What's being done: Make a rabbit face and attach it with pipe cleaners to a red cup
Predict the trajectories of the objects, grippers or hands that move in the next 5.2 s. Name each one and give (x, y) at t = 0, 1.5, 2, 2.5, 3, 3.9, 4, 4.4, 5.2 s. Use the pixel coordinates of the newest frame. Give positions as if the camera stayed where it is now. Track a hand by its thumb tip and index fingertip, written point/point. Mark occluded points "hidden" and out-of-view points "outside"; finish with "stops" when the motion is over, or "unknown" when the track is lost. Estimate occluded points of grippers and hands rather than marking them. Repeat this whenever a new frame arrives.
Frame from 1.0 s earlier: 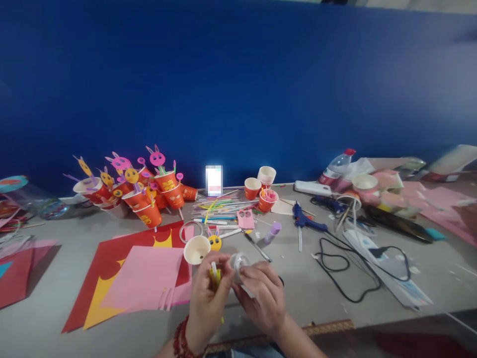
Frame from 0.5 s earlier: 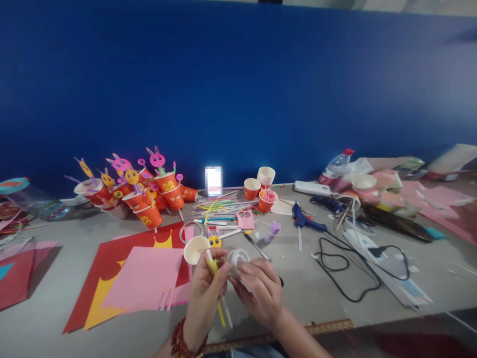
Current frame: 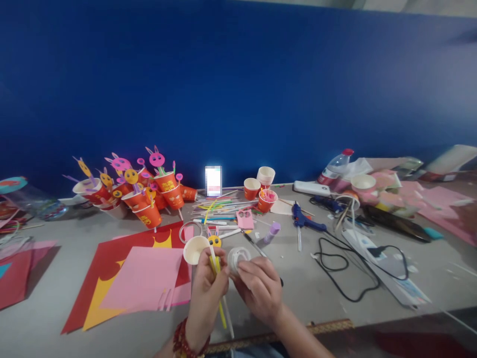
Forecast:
small white tape roll: (238, 260) hidden (290, 255) stops
white straw with yellow strips: (216, 267) (225, 274) (227, 277) (232, 284) (234, 279) (239, 274) (238, 273) (241, 267) (243, 271)
left hand: (231, 263)/(223, 255) (230, 268)/(229, 264) (227, 272)/(223, 259) (235, 276)/(229, 255) (238, 280)/(235, 290) (241, 282)/(239, 294) (240, 281)/(238, 291) (237, 279)/(237, 288) (236, 292)/(241, 298)
right hand: (237, 273)/(235, 274) (276, 263)/(278, 258) (240, 278)/(232, 274) (234, 268)/(241, 283) (234, 257)/(242, 270) (236, 252)/(242, 270) (236, 252)/(240, 268) (239, 248)/(242, 262) (240, 247)/(242, 262)

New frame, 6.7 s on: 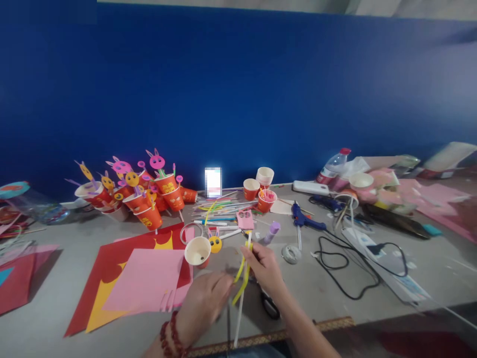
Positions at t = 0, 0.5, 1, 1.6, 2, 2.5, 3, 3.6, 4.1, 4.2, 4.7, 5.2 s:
white straw with yellow strips: (245, 266) (244, 268) (231, 267) (219, 265) (216, 267) (222, 266) (218, 268) (224, 266) (230, 269) (233, 272) (248, 234) (233, 241)
red paper cup: (198, 253) (198, 253) (198, 253) (198, 253) (198, 253) (198, 253) (198, 253) (198, 253) (198, 253) (198, 253) (197, 254) (213, 260)
left hand: (230, 285)/(236, 287) (239, 299)/(237, 277) (232, 276)/(234, 276) (222, 259)/(222, 257) (217, 260)/(218, 262) (225, 260)/(227, 269) (219, 261)/(225, 266) (229, 265)/(231, 274) (237, 267)/(236, 269) (239, 269)/(238, 275) (199, 265)/(187, 236) (221, 273)/(213, 241)
right hand: (243, 247)/(251, 263) (242, 247)/(246, 262) (232, 266)/(233, 266) (237, 287)/(232, 283) (238, 279)/(231, 280) (239, 288)/(229, 291) (238, 280)/(235, 281) (238, 291)/(233, 304) (242, 273)/(239, 265) (235, 268)/(237, 266) (259, 219)/(258, 218) (241, 235)/(239, 235)

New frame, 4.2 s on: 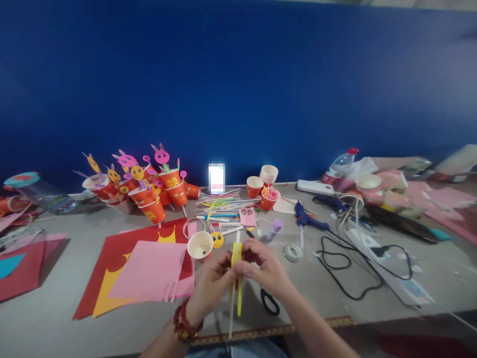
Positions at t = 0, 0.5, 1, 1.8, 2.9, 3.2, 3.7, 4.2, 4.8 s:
white straw with yellow strips: (236, 266) (251, 230) (237, 237) (231, 250) (227, 246) (225, 245) (226, 244) (222, 245) (225, 242)
red paper cup: (200, 247) (200, 248) (217, 255) (220, 257) (218, 262) stops
left hand: (241, 264)/(240, 270) (202, 259)/(191, 230) (223, 268)/(216, 236) (222, 270)/(217, 239) (214, 266)/(219, 244) (207, 259)/(220, 245) (209, 256)/(218, 244) (214, 252)/(214, 254) (218, 280)/(224, 246)
right hand: (238, 263)/(240, 261) (263, 216)/(262, 215) (245, 231)/(243, 231) (231, 248)/(225, 245) (221, 252)/(216, 250) stops

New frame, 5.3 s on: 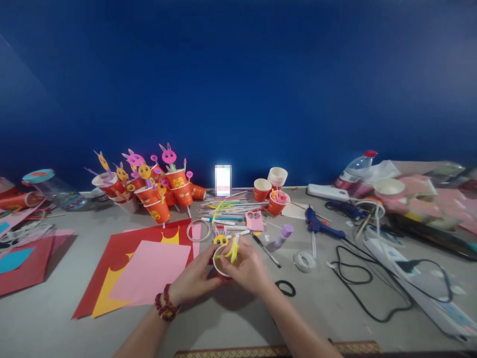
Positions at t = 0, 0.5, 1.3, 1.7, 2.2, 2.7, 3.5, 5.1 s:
white straw with yellow strips: (233, 250) (245, 255) (246, 256) (236, 248) (236, 251) (233, 250) (222, 252) (222, 250)
red paper cup: (224, 265) (225, 265) (225, 267) (224, 261) (225, 271) (224, 278) (224, 279) (220, 275)
left hand: (228, 280)/(229, 247) (231, 282)/(230, 246) (233, 283)/(228, 244) (230, 280)/(223, 239) (215, 270)/(219, 245) (210, 270)/(220, 247) (213, 269)/(226, 250) (214, 262)/(223, 244)
right hand: (223, 256)/(223, 258) (226, 259)/(232, 266) (225, 263)/(223, 259) (229, 258)/(225, 253) (221, 264)/(222, 259) (232, 258)/(229, 267) (231, 256)/(227, 257) (227, 253)/(227, 258)

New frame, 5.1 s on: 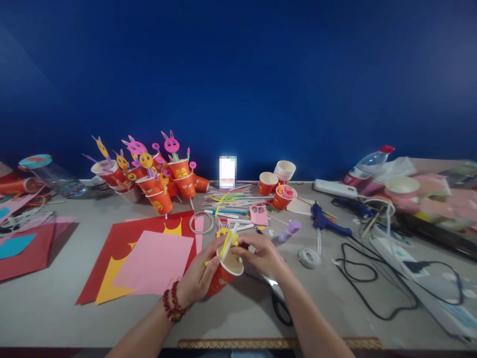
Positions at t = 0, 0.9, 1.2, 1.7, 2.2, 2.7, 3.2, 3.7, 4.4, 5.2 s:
white straw with yellow strips: (227, 245) (241, 252) (246, 261) (243, 252) (243, 251) (243, 249) (242, 250) (233, 243) (230, 241) (230, 240)
red paper cup: (224, 270) (229, 265) (232, 265) (231, 263) (232, 263) (230, 264) (230, 265) (226, 261) stops
left hand: (219, 257)/(228, 238) (224, 268)/(229, 240) (227, 269)/(232, 241) (224, 264)/(228, 238) (226, 265)/(231, 239) (223, 264)/(228, 237) (225, 265)/(230, 239) (218, 257)/(225, 234) stops

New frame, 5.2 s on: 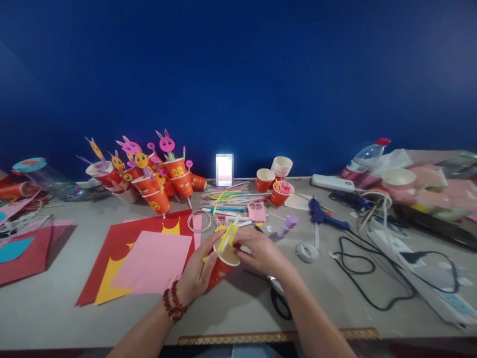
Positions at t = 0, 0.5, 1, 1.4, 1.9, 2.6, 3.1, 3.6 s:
right hand: (237, 249)/(231, 253) (233, 246)/(231, 250) (231, 249)/(233, 254) (231, 250)/(233, 255) (239, 252)/(236, 258) (236, 252)/(236, 254) (234, 251)/(232, 252) (231, 247)/(223, 245)

